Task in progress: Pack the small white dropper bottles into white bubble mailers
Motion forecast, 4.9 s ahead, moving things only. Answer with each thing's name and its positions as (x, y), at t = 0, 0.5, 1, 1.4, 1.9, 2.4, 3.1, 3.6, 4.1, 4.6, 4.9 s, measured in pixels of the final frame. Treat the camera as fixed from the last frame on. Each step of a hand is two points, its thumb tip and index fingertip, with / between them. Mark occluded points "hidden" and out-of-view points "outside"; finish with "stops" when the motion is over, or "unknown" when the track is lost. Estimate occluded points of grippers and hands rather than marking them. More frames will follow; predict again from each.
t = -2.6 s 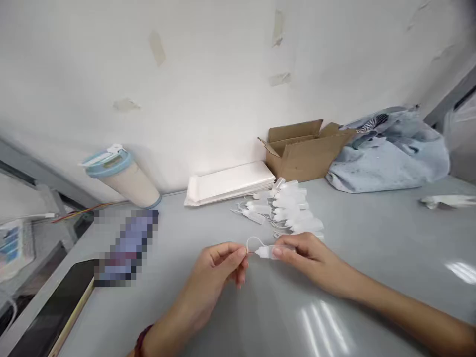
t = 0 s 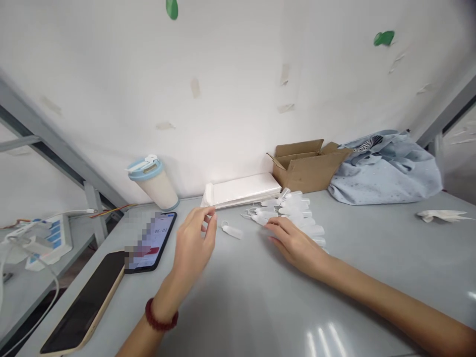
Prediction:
small white dropper bottle: (232, 232) (232, 232) (233, 228) (233, 226) (231, 222) stops
small white dropper bottle: (260, 219) (258, 219) (269, 224) (271, 233) (277, 234) (281, 236) (278, 238) (279, 240) (277, 242) (276, 245) (278, 240)
right hand: (275, 236)/(264, 231) (264, 225)/(261, 226) (282, 230)/(272, 223) (283, 237)/(269, 229) (294, 235)/(279, 228) (291, 237)/(278, 231) (289, 236)/(275, 237) (290, 239)/(276, 239) (291, 242)/(276, 241) (289, 245)/(276, 245) (289, 241)/(276, 241)

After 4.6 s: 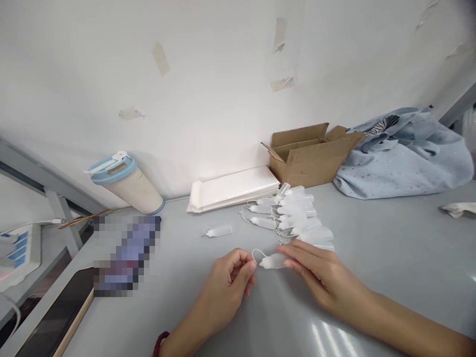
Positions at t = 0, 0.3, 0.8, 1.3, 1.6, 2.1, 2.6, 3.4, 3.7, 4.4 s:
small white dropper bottle: (274, 262) (276, 256) (280, 265) (276, 265) (235, 228) (224, 243) (227, 236) (220, 237) stops
small white dropper bottle: (263, 222) (263, 222) (263, 222) (263, 222) (263, 222) (261, 224) (267, 229) (271, 257) (276, 248) (279, 246)
left hand: (257, 261)/(254, 278) (251, 249)/(255, 267) (265, 275)/(265, 292) (258, 269)/(256, 287) (216, 234)/(216, 248) (209, 241)/(209, 243) (218, 240)/(228, 232) (249, 261)/(256, 263) (248, 263)/(254, 270) (249, 259)/(253, 269)
right hand: (291, 260)/(275, 259) (291, 255)/(275, 254) (290, 258)/(279, 261) (285, 267)/(274, 259) (287, 261)/(275, 252) (271, 241)/(264, 233) (285, 236)/(269, 239) (281, 263)/(267, 263) (282, 251)/(277, 240) (281, 248)/(277, 241)

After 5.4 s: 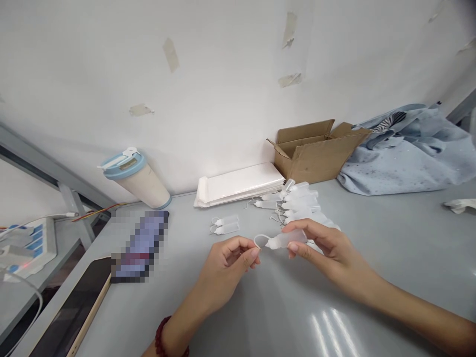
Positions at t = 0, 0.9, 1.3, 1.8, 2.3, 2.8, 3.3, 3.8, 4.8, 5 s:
small white dropper bottle: (286, 240) (287, 240) (286, 243) (282, 247) (241, 241) (241, 252) (233, 238) stops
small white dropper bottle: (266, 204) (266, 204) (266, 204) (266, 204) (266, 204) (261, 203) (267, 214) (281, 247) (281, 252) (281, 254)
left hand: (258, 248)/(259, 258) (258, 250)/(259, 258) (259, 253)/(260, 263) (260, 256)/(261, 266) (228, 245)/(227, 256) (245, 250)/(243, 236) (228, 241)/(234, 234) (249, 244)/(262, 261) (260, 250)/(261, 257) (261, 251)/(262, 258)
right hand: (288, 242)/(282, 239) (289, 238)/(282, 238) (286, 242)/(278, 243) (284, 248)/(276, 248) (285, 237)/(272, 234) (269, 210)/(262, 210) (273, 222)/(266, 223) (289, 255)/(284, 253) (296, 255)/(288, 264) (296, 256)/(287, 265)

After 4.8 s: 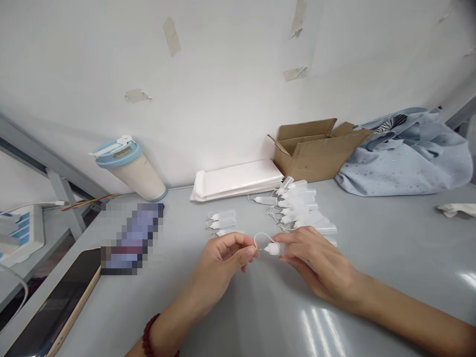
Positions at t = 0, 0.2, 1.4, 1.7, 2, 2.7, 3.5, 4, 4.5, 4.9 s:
small white dropper bottle: (277, 249) (277, 250) (275, 251) (273, 254) (272, 250) (273, 253) (244, 245) (237, 239) (236, 232) (233, 230)
left hand: (256, 246)/(257, 253) (257, 247)/(258, 254) (259, 247)/(258, 257) (260, 251)/(260, 261) (255, 241)/(262, 259) (259, 249)/(260, 268) (230, 251)/(222, 266) (229, 232)/(224, 223) (229, 234)/(237, 218) (228, 234)/(234, 214)
right hand: (292, 252)/(284, 261) (292, 253)/(283, 262) (298, 256)/(279, 262) (292, 262)/(280, 269) (292, 257)/(281, 264) (292, 258)/(281, 266) (286, 240)/(275, 237) (291, 223)/(283, 221) (273, 206)/(269, 203) (267, 203)/(264, 205)

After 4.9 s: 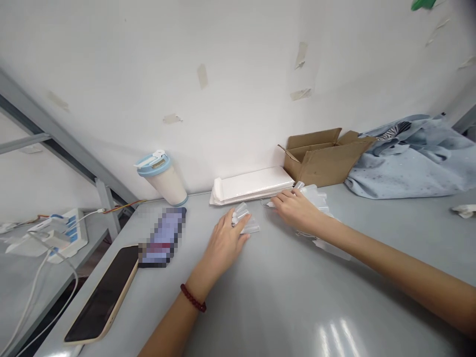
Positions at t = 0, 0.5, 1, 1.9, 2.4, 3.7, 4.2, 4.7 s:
small white dropper bottle: (251, 229) (249, 224) (255, 216) stops
small white dropper bottle: (274, 203) (283, 221) (298, 235) (300, 239) (300, 245) (298, 243) (293, 242) (253, 232)
left hand: (246, 233)/(250, 215) (243, 228)/(248, 212) (265, 236)/(271, 239) (273, 240)/(279, 254) (276, 247)/(279, 266) (275, 249)/(285, 255) (273, 251)/(280, 247) (236, 236)/(239, 247)
right hand: (280, 205)/(278, 208) (291, 221)/(280, 217) (300, 239)/(290, 235) (293, 236)/(290, 243) (293, 242)/(290, 251) (294, 248)/(287, 249) (294, 249)/(285, 244) (300, 218)/(295, 210)

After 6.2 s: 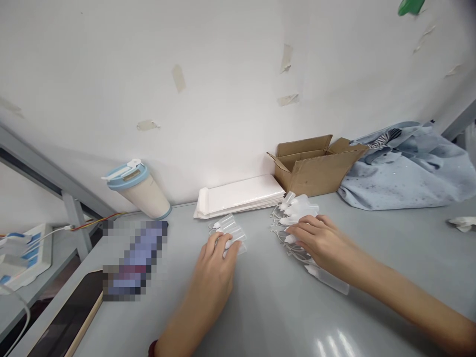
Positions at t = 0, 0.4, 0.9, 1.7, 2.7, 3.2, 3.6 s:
small white dropper bottle: (239, 245) (239, 246) (240, 251) hidden (235, 254) stops
small white dropper bottle: (295, 239) (296, 237) (296, 241) (283, 263) (284, 269) (286, 271) (287, 274)
left hand: (227, 255)/(239, 246) (231, 255)/(242, 250) (245, 258)/(247, 254) (257, 270)/(263, 274) (259, 267)/(265, 281) (261, 267)/(266, 283) (262, 270)/(267, 289)
right hand: (302, 236)/(289, 238) (300, 236)/(287, 236) (297, 239)/(290, 243) (285, 267)/(270, 256) (287, 271)/(271, 259) stops

